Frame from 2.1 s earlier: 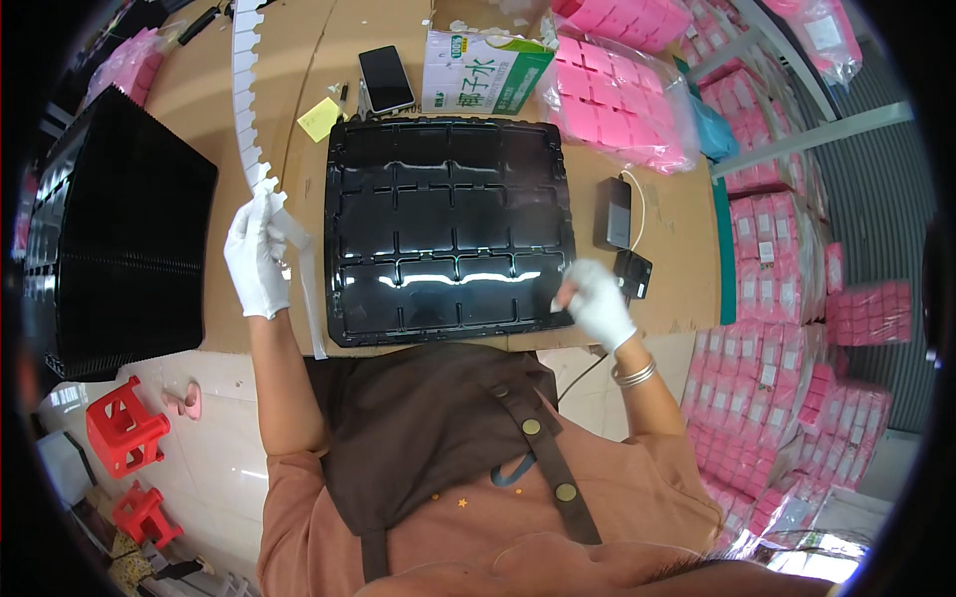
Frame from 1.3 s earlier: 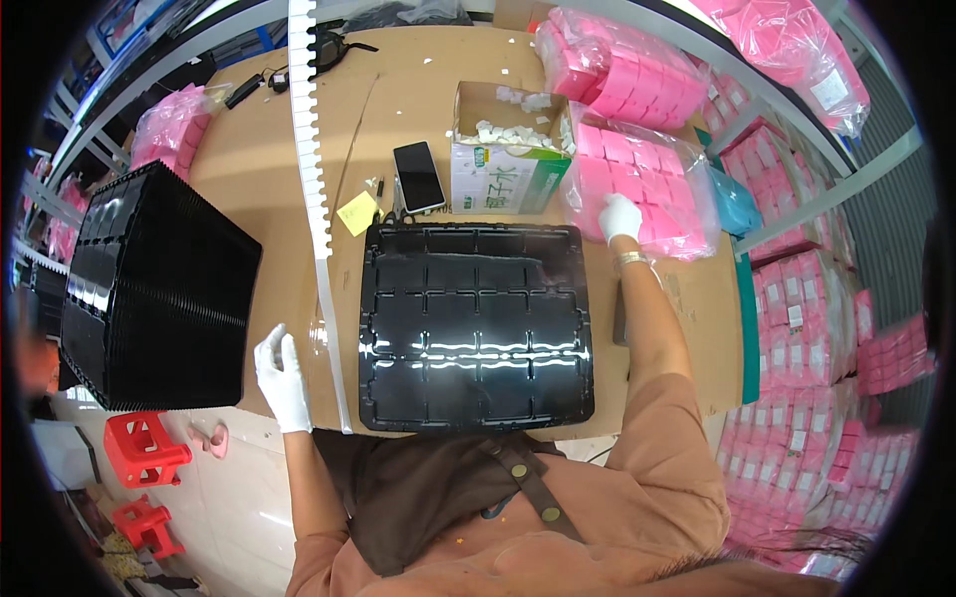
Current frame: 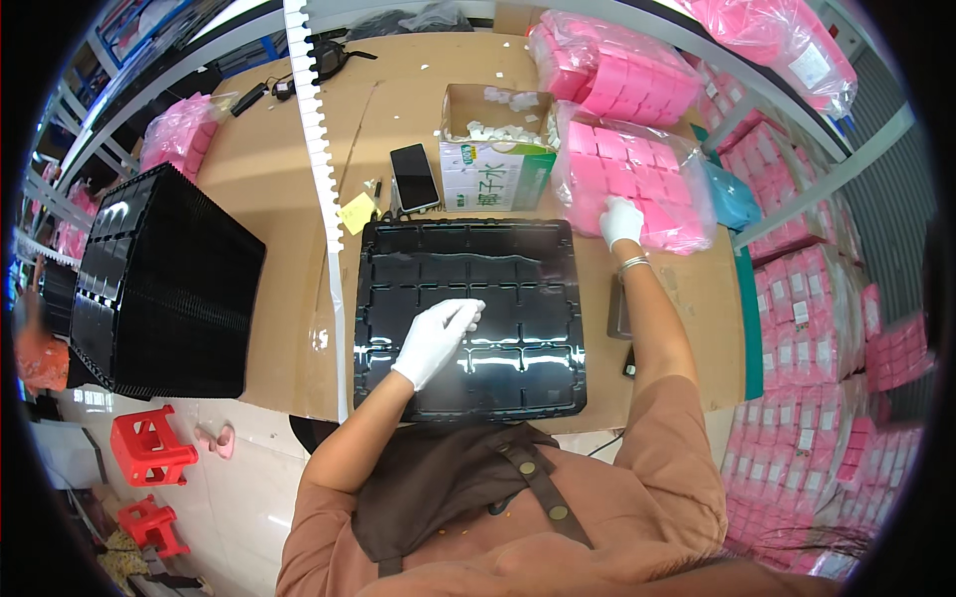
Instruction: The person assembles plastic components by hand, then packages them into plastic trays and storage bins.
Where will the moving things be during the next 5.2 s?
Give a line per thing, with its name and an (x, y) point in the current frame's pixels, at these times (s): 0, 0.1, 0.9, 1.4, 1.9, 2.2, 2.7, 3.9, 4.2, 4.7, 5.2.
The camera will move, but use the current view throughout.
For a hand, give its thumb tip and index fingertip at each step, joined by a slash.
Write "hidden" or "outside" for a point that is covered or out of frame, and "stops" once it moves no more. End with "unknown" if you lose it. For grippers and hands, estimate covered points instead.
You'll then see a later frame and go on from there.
black plastic tray: (471, 316) (471, 316) (471, 316) (471, 316) (471, 316) (471, 316) (471, 316) (471, 316) (470, 311) (316, 231) (72, 265)
pink slotted foam sheet: (630, 176) (630, 174) (477, 280) (472, 306) (473, 313) (471, 312) (471, 312) (471, 312) (471, 306) (313, 233) hidden
left hand: (468, 310)/(478, 307) (464, 309)/(473, 308) (399, 311)/(409, 316) (390, 374)/(372, 345) (379, 381)/(352, 349) (461, 309)/(446, 267) (424, 265)/(408, 235) (385, 415)/(393, 402) (368, 366)/(356, 353) (184, 422)/(187, 409) (86, 359)/(73, 355)
right hand: (607, 213)/(609, 208) (606, 209)/(609, 209) (576, 297)/(591, 286) (565, 355)/(574, 356) (584, 348)/(593, 350) (508, 294)/(529, 255) (515, 276)/(544, 238) (571, 404)/(569, 398) (569, 369)/(589, 352) (611, 389)/(631, 314) (487, 371)/(480, 368)

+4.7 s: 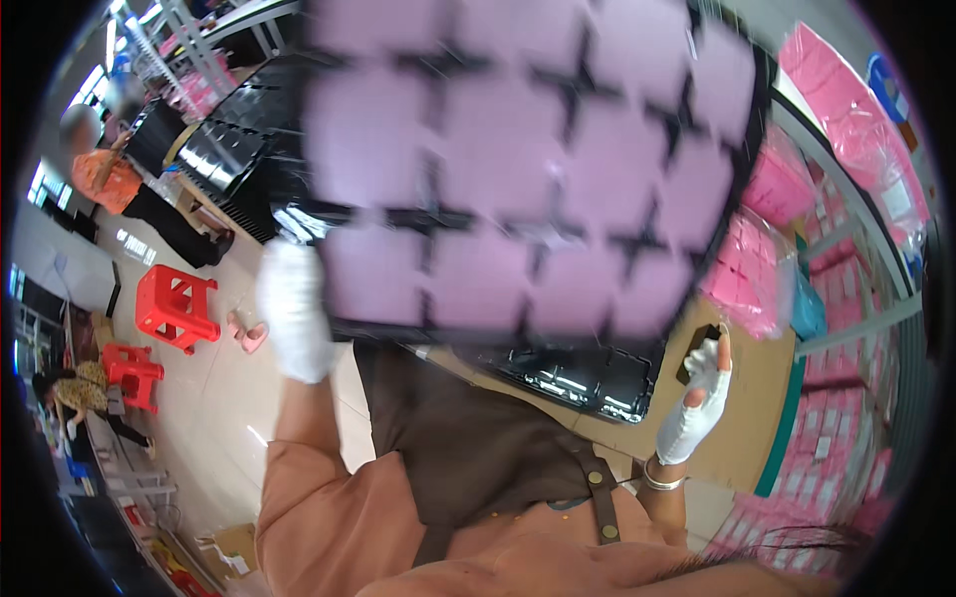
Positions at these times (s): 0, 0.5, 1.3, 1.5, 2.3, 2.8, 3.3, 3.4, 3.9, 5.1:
white adhesive tab strip: (492, 160) (492, 160) (492, 160) (549, 116) (394, 125) (502, 134) (487, 147) (499, 143) (477, 154) (475, 170)
black plastic tray: (515, 164) (247, 73) (264, 106) stops
left hand: (297, 260)/(305, 252) (219, 154)/(210, 140) (475, 152)/(469, 139) (500, 178)/(509, 190) (236, 315)/(248, 319) (382, 234)/(397, 230) (438, 239)/(450, 236) (440, 248)/(451, 246) (417, 267)/(427, 264) (424, 275)/(435, 272)
right hand: (695, 384)/(719, 338) (581, 352)/(575, 348) (576, 284)/(574, 280) (623, 136)/(622, 128) outside (482, 241)/(480, 232) (478, 271)/(481, 271) (478, 282)/(483, 279) (542, 216)/(545, 217) (654, 157)/(655, 154)

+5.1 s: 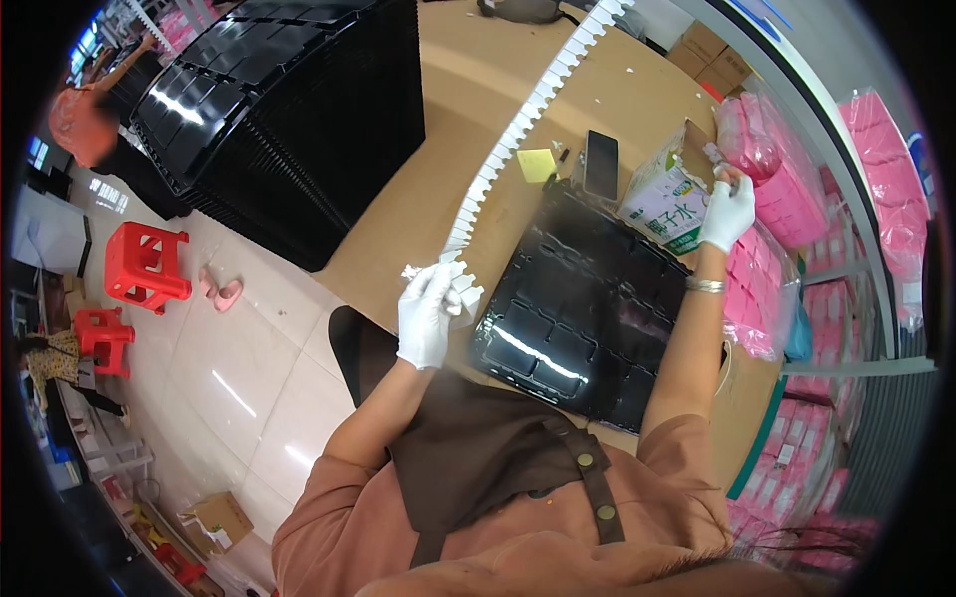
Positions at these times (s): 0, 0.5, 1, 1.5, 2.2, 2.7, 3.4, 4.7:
white adhesive tab strip: (505, 146) (504, 153) (459, 170) (459, 180) (511, 163) (532, 159) (551, 179) (540, 178)
left hand: (444, 273)/(456, 268) (471, 280)/(485, 271) (448, 268)/(452, 262) (453, 282)/(461, 277) (488, 289)/(493, 281) (494, 286)/(500, 282) (519, 310)/(525, 303) (525, 317)/(532, 309)
right hand: (708, 179)/(710, 176) (510, 307)/(511, 301) (515, 340)/(519, 336) (524, 350)/(526, 350) (592, 313)/(597, 307) (678, 286)/(681, 287) (588, 312)/(591, 313) (543, 326)/(546, 323)

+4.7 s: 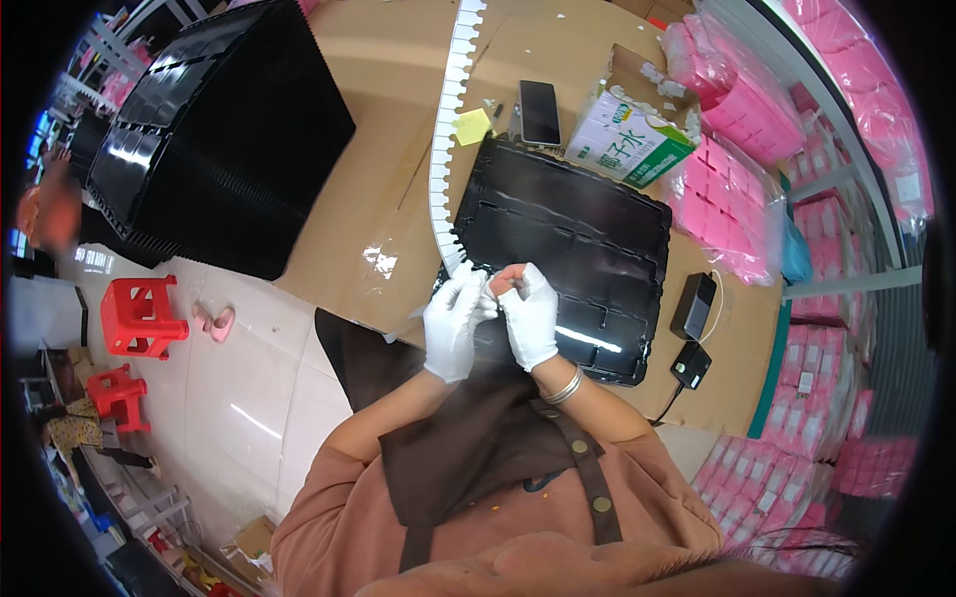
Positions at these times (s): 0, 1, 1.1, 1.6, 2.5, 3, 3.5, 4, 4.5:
white adhesive tab strip: (444, 134) (463, 131) (457, 127) (411, 104) (463, 121) stops
pink slotted foam sheet: hidden hidden hidden (753, 208) (706, 171) (569, 254) (563, 262) stops
left hand: (471, 279)/(480, 270) (423, 254)/(435, 248) (418, 256)/(428, 250) (334, 248)/(339, 249) (495, 276)/(498, 260) (495, 251)/(493, 256) (469, 295)/(451, 237) (547, 243)/(534, 197) (528, 198)/(515, 166)
right hand: (494, 285)/(498, 282) (629, 352)/(629, 350) (627, 361)/(628, 360) (684, 110)/(681, 100) (702, 217)/(695, 219) (649, 299)/(657, 296) (632, 332)/(637, 327) (599, 269)/(629, 235) (605, 239)/(638, 220)

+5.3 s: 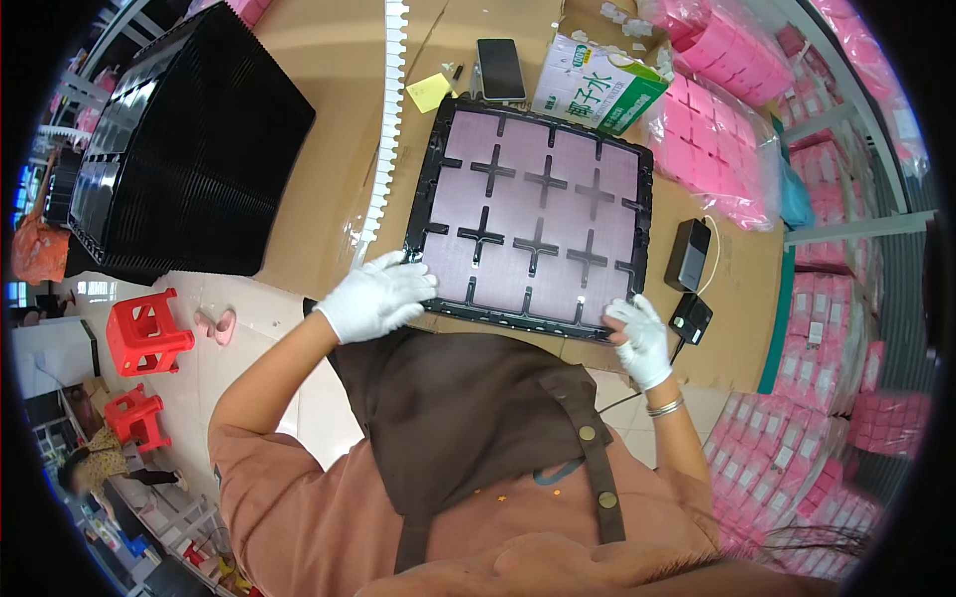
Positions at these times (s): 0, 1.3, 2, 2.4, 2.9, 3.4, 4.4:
white adhesive tab strip: (390, 134) (390, 134) (390, 134) (390, 134) (355, 72) (335, 90) (355, 112)
black plastic tray: (535, 216) hidden (122, 119) (129, 114) stops
right hand: (606, 335)/(608, 317) (627, 244)/(619, 225) (549, 257)/(541, 258) (499, 242)/(493, 239) (394, 224)/(396, 221) (480, 127)/(481, 128) (410, 226)/(412, 224)

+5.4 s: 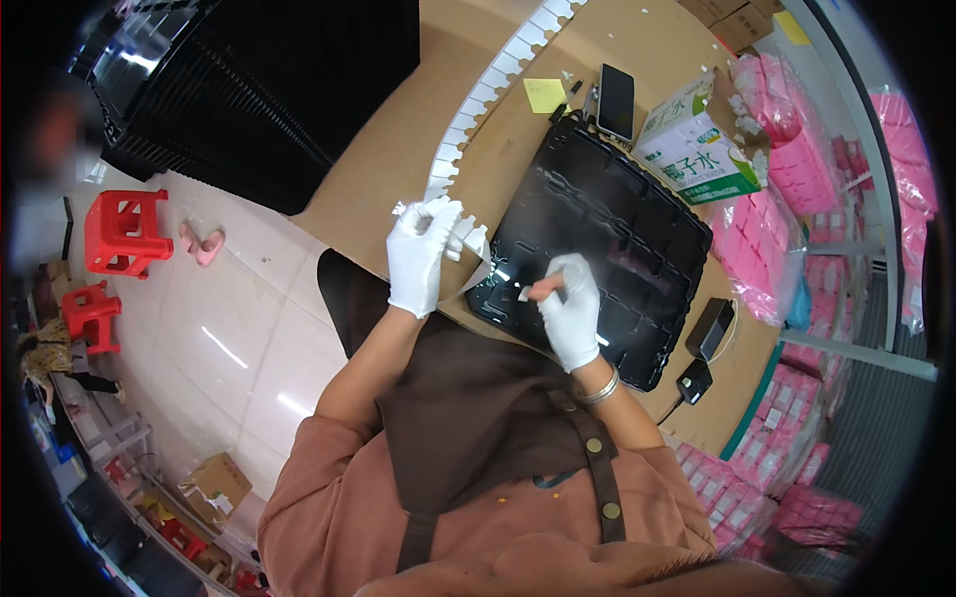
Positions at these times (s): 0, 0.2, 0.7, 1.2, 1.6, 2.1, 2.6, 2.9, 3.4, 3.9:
white adhesive tab strip: (468, 116) (499, 109) (543, 98) (569, 79) (570, 80) (593, 95) (579, 105) (571, 88) (583, 99) (579, 117)
left hand: (451, 207)/(452, 208) (466, 218)/(466, 219) (488, 215)/(489, 205) (491, 208)/(488, 201) (494, 211)/(492, 208) (519, 218)/(520, 219) (532, 221)/(528, 214) (515, 216)/(509, 210) (527, 230)/(524, 226) (531, 240)/(530, 240)
right hand: (534, 291)/(544, 293) (510, 255)/(515, 255) (550, 262)/(557, 260) (688, 238)/(690, 239) (751, 192)/(749, 192) (555, 253)/(550, 243) (580, 272)/(586, 266) (692, 242)/(696, 245) (685, 229)/(687, 218) (687, 233)/(692, 228)

